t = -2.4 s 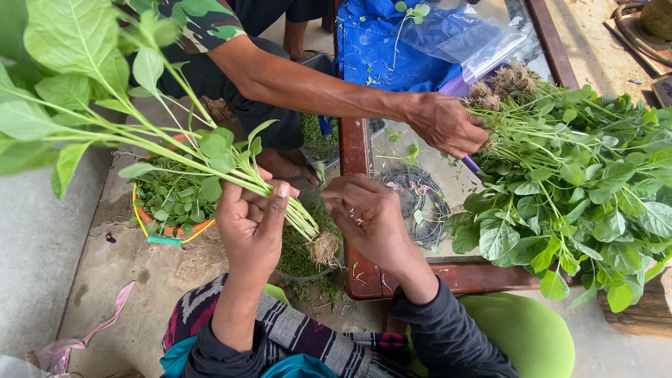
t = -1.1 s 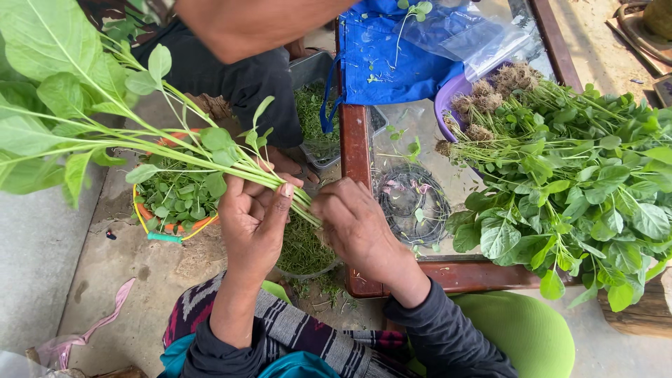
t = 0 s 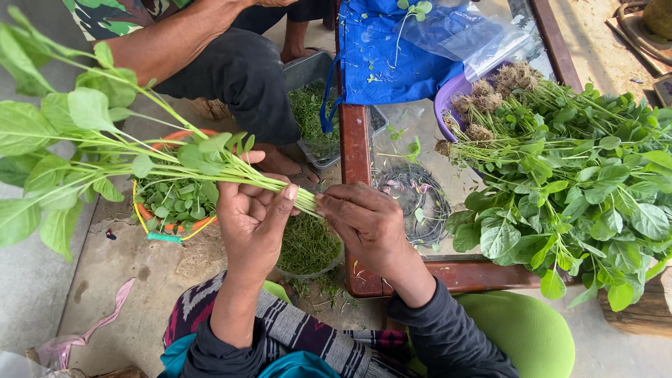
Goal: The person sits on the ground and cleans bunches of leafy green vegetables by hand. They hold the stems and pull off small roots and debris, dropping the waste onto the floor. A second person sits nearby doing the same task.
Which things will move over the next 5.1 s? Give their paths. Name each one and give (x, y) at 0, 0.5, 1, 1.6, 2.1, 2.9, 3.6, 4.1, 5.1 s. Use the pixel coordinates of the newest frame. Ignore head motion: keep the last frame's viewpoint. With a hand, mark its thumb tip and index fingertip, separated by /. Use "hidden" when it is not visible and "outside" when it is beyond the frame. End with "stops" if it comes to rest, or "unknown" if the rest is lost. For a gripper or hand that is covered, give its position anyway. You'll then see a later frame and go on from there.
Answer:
bunch of leafy greens with roots: (152, 155) (167, 155) (159, 148) (162, 157) (159, 202) (154, 150) (146, 161) (158, 134) (172, 110)
left hand: (291, 190)/(264, 156) (280, 189)/(258, 154) (289, 192)/(274, 169) (287, 187)/(275, 171) (282, 191)/(270, 172) (284, 189)/(285, 173) (314, 201)/(313, 187) (303, 198)/(304, 190) (324, 204)/(330, 198)
right hand: (324, 214)/(321, 198) (330, 202)/(320, 188) (327, 212)/(319, 198) (323, 214)/(317, 194) (321, 209)/(316, 181) (318, 215)/(315, 205) (321, 207)/(324, 207) (338, 193)/(337, 195) (358, 212)/(349, 199)

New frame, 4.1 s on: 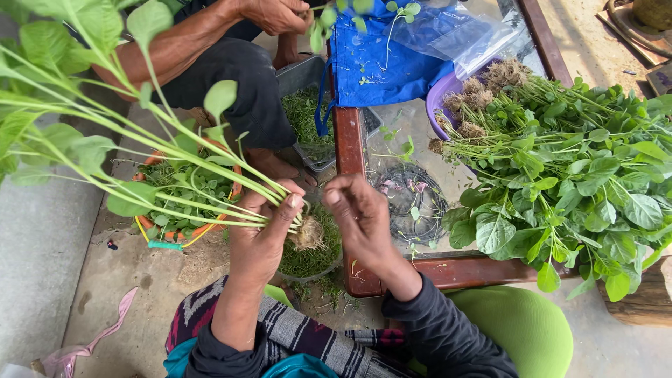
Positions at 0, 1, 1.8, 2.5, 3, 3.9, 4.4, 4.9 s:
bunch of leafy greens with roots: (152, 142) (166, 118) (251, 101) (207, 113) (248, 111) (356, 110) (313, 103) (261, 99)
left hand: (297, 200)/(298, 193) (318, 206)/(324, 200) (348, 231)/(348, 224) (325, 208)/(326, 188) (330, 226)/(334, 215) (343, 236)/(340, 201) (344, 234)/(339, 209) (333, 223)/(315, 188)
right hand: (332, 195)/(330, 196) (352, 213)/(341, 200) (377, 232)/(366, 214) (385, 157)/(375, 139) (324, 227)/(314, 203) (352, 210)/(343, 199) (355, 202)/(364, 182) (352, 202)/(355, 200)

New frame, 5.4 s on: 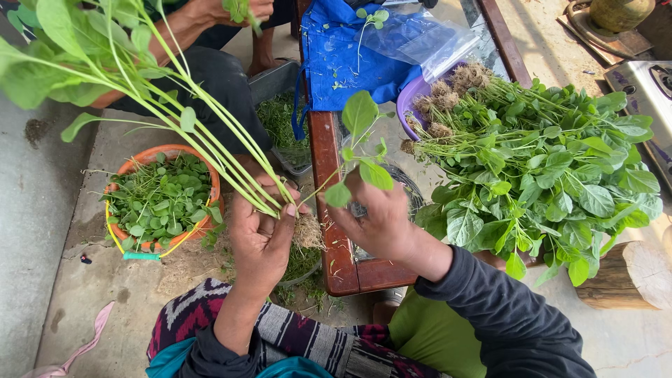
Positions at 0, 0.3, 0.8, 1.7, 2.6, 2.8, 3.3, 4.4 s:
bunch of leafy greens with roots: (184, 110) (196, 104) (202, 102) (193, 110) (211, 104) (224, 104) (236, 104) (217, 106)
small green sprig with reddish stem: (350, 158) (337, 134) (387, 157) stops
left hand: (295, 206)/(278, 180) (297, 208)/(281, 180) (301, 207)/(284, 179) (274, 201)/(276, 174) (311, 224)/(299, 178) (305, 226)/(298, 183) (312, 224)/(304, 182) (321, 227)/(295, 168)
right hand: (324, 200)/(334, 195) (312, 218)/(301, 205) (313, 212)/(312, 202) (311, 229)/(287, 204) (317, 223)/(318, 204) (340, 182)/(338, 178) (327, 205)/(321, 187) (317, 229)/(301, 207)

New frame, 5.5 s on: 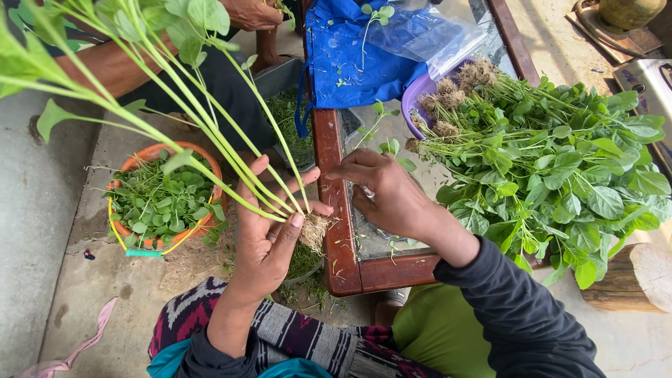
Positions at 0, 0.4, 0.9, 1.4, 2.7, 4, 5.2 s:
bunch of leafy greens with roots: (189, 110) (205, 102) (250, 100) (293, 107) (273, 107) (315, 116) (330, 113)
left hand: (301, 213)/(267, 159) (316, 227)/(286, 164) (326, 224)/(308, 172) (326, 221)/(323, 186) (310, 227)/(312, 219) (312, 218)/(315, 198) (294, 208)/(293, 184)
right hand: (357, 192)/(330, 172) (319, 230)/(309, 217) (327, 199)/(325, 140) (319, 214)/(309, 184) (317, 224)/(319, 205) (341, 186)/(337, 179) (345, 182)/(345, 169)

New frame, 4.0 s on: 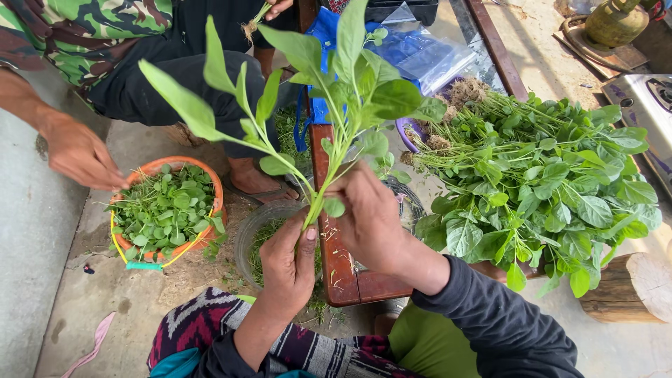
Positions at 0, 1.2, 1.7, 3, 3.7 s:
bunch of leafy greens with roots: (315, 131) (328, 128) (221, 124) (213, 131) (142, 202)
left hand: (312, 227)/(314, 208) (295, 217)/(294, 195) (250, 216)/(271, 208) (248, 210)/(255, 176) (239, 203)/(240, 188)
right hand: (339, 195)/(335, 189) (343, 192)/(343, 180) (326, 204)/(312, 171) (364, 171)/(363, 173) (312, 223)/(308, 212)

